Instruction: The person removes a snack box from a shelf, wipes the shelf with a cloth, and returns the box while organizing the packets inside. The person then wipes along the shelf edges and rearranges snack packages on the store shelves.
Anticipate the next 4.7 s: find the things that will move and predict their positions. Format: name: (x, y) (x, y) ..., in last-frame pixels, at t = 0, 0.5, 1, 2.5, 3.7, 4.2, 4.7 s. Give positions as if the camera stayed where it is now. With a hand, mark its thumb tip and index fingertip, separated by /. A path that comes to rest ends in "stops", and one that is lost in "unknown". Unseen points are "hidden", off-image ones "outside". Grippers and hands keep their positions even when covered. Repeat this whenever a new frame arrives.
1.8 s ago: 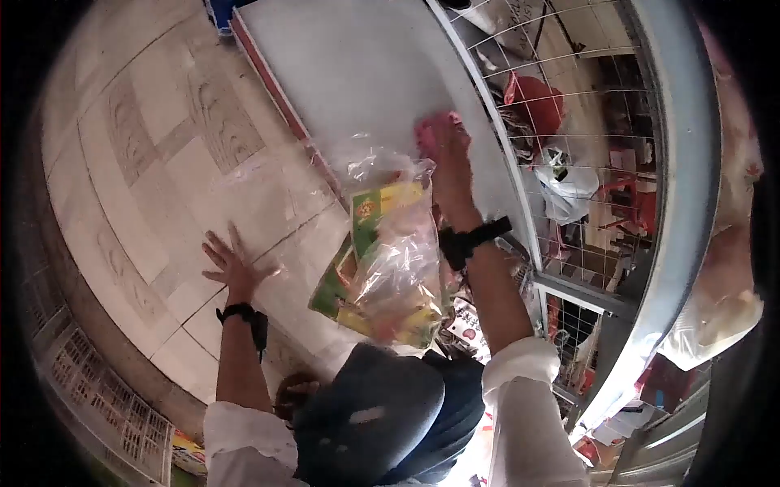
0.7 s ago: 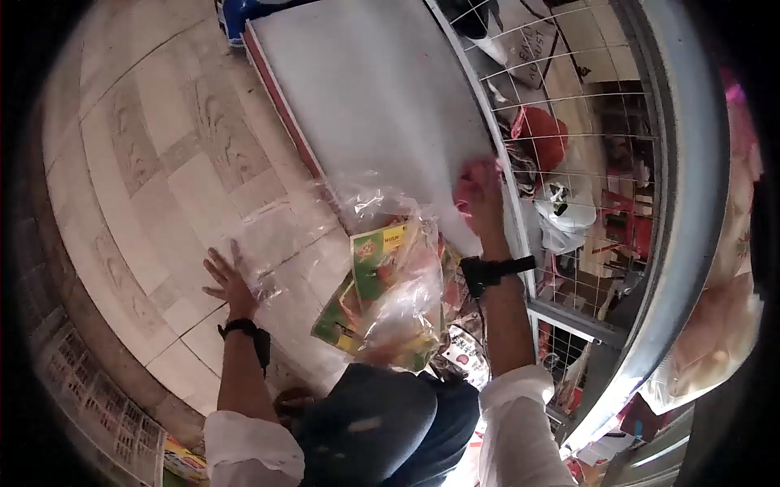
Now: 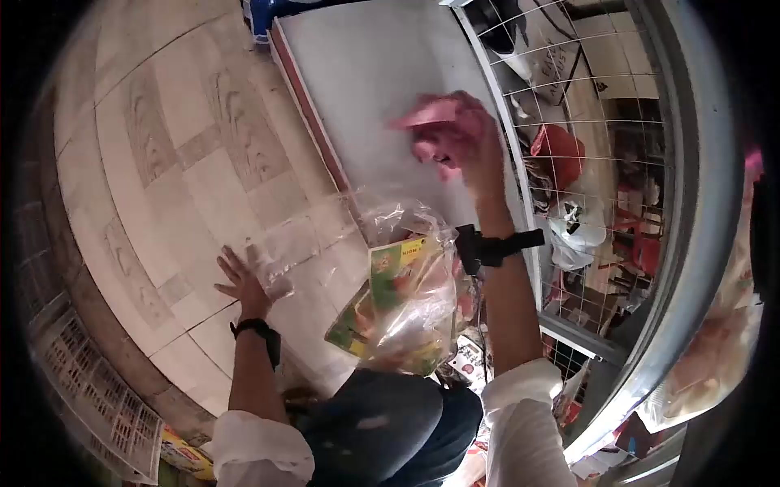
pink cleaning cloth: (444, 130) (344, 120) (493, 230) (490, 263) (499, 382) (504, 358) (518, 366)
clear bag of green and yellow snack packets: (400, 298) (400, 298) (400, 298) (400, 298) (458, 242) (460, 254) (467, 263)
left hand: (281, 287)/(244, 244) (288, 290)/(248, 244) (278, 290)/(247, 243) (285, 288)/(246, 239) (415, 248)/(421, 229) (428, 253)/(437, 236) (444, 261)/(448, 237)
right hand: (446, 140)/(461, 107) (357, 157)/(357, 119) (493, 225)/(491, 225) (495, 277)/(484, 269) (516, 406)/(524, 391) (501, 363)/(521, 342) (513, 363)/(523, 349)

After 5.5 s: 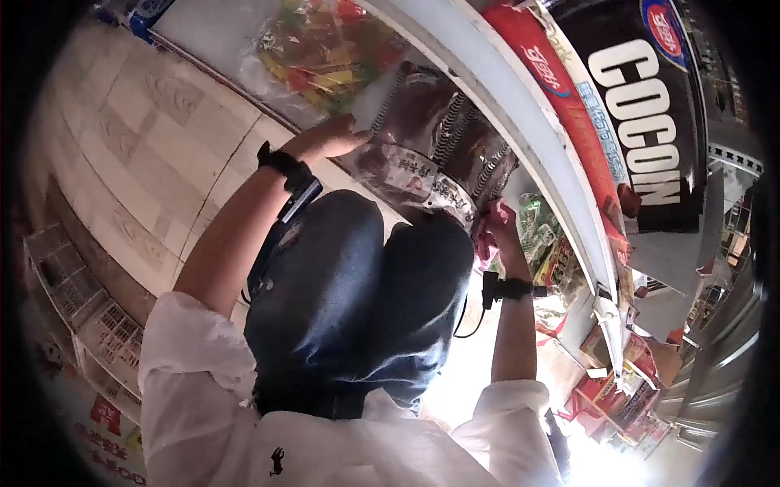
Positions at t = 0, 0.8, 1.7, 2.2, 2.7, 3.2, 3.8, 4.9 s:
pink cleaning cloth: (491, 231) (486, 228) (564, 304) (517, 230) (477, 181) (537, 244) (574, 311) (341, 39)
left hand: (367, 135)/(352, 132) (335, 146)/(342, 123) (387, 152)/(442, 101) (490, 270)/(516, 222) (410, 251)/(439, 209) (445, 278)/(514, 260) (536, 320)/(562, 305) (332, 105)/(307, 55)
right hand: (486, 220)/(494, 202) (484, 225)/(499, 212) (562, 314)/(602, 306) (541, 261)/(576, 230) (473, 208)/(528, 155) (525, 266)/(585, 225) (568, 317)/(602, 302) (319, 87)/outside

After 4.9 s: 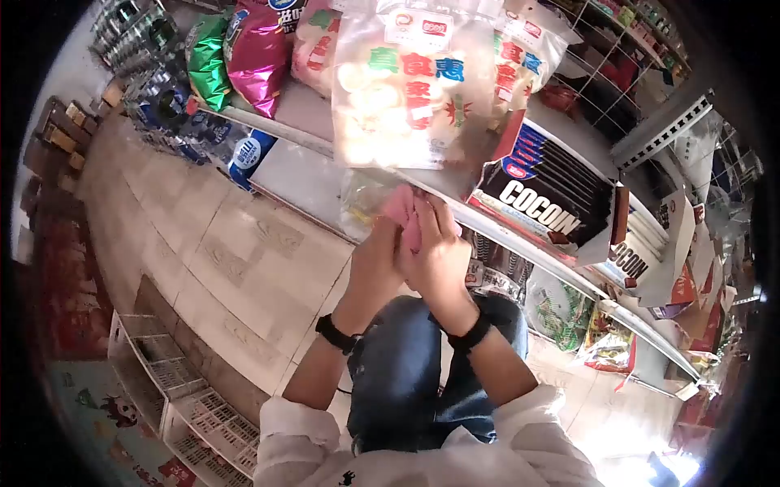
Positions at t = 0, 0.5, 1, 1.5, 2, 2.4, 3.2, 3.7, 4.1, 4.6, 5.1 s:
pink cleaning cloth: (412, 217) (340, 187) (282, 186) (334, 183) (351, 246) outside hidden hidden hidden hidden hidden
left hand: (414, 241)/(400, 223) (356, 214)/(337, 192) (293, 197)/(279, 174) (352, 218)/(334, 191) (359, 267)/(357, 269) outside/(348, 463) unknown
right hand: (409, 236)/(418, 199) (338, 210)/(327, 173) (290, 185)/(264, 153) (348, 213)/(320, 181) (372, 266)/(340, 229) outside/(328, 466) unknown

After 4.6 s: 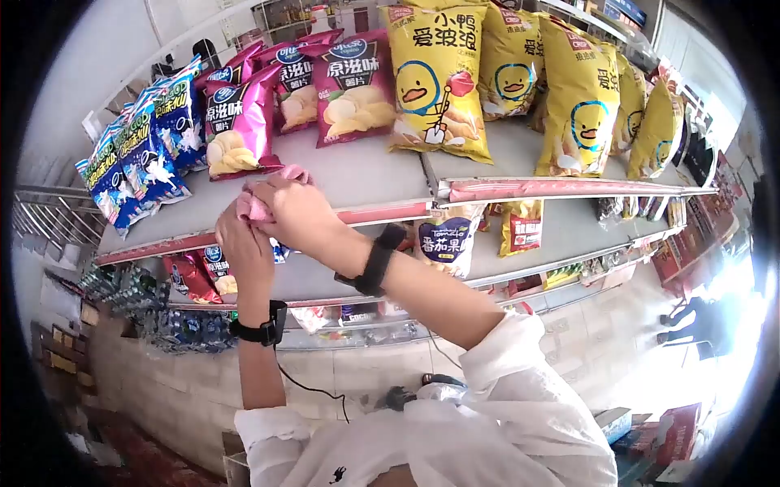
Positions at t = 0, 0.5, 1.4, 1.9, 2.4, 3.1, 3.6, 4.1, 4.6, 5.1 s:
pink cleaning cloth: (268, 195) (496, 227) (542, 209) (561, 214) (552, 214) (547, 215) (549, 215) (516, 218) (591, 209) (595, 207)
left hand: (253, 218)/(239, 197) (258, 218)/(251, 201) (476, 193)/(474, 175) (493, 183)/(485, 169) (491, 200)/(482, 192) (501, 197)/(493, 189) (494, 194)/(484, 192) (471, 196)/(466, 194) (473, 193)/(464, 194) (466, 192)/(458, 198)
right hand: (260, 220)/(254, 191) (506, 239)/(522, 220) (538, 227)/(548, 205) (561, 215)/(570, 200) (548, 222)/(561, 206) (541, 228)/(557, 207) (542, 228)/(557, 207) (507, 230)/(518, 189) (594, 215)/(600, 192) (598, 209)/(605, 193)

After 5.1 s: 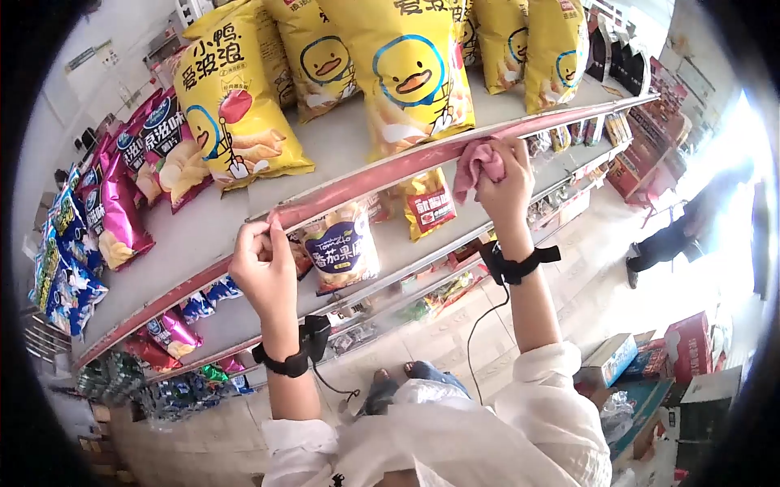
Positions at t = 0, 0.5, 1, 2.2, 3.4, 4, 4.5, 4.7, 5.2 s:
pink cleaning cloth: (479, 166) (366, 215) (372, 211) (550, 150) (592, 126) (594, 124) (606, 121) (612, 119) (606, 123)
left hand: (279, 220)/(276, 229) (260, 231)/(251, 228) (324, 231)/(328, 209) (304, 232)/(301, 220) (243, 268)/(226, 256) (543, 148)/(551, 136) (541, 133)/(543, 126) stops
right hand: (485, 166)/(488, 143) (373, 219)/(372, 187) (384, 212)/(381, 184) (552, 155)/(554, 132) (595, 132)/(592, 114) (596, 131)/(596, 114) (609, 127)/(607, 111) (617, 123)/(615, 110) (607, 127)/(606, 114)

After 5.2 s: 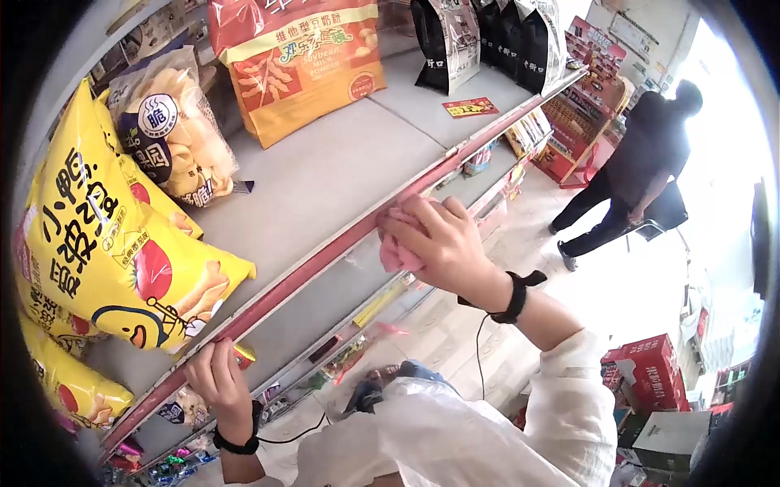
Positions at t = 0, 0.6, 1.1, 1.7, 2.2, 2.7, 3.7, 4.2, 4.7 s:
pink cleaning cloth: (402, 241) (494, 169) (490, 157) (501, 168) (507, 153) (528, 150) (516, 163) (522, 152) (487, 161)
left hand: (226, 347)/(222, 341) (226, 344)/(223, 340) (226, 343)/(224, 339) (218, 354)/(221, 339) (294, 317)/(291, 306) (498, 152)/(505, 139) (473, 151)/(472, 144) (462, 160)/(460, 152) (462, 186)/(450, 165)
right hand: (411, 243)/(399, 221) (502, 173)/(495, 148) (499, 159)/(493, 137) (502, 160)/(507, 132) (510, 158)/(511, 124) (532, 155)/(525, 125) (518, 165)/(512, 121) (512, 169)/(528, 131) (482, 184)/(486, 149)

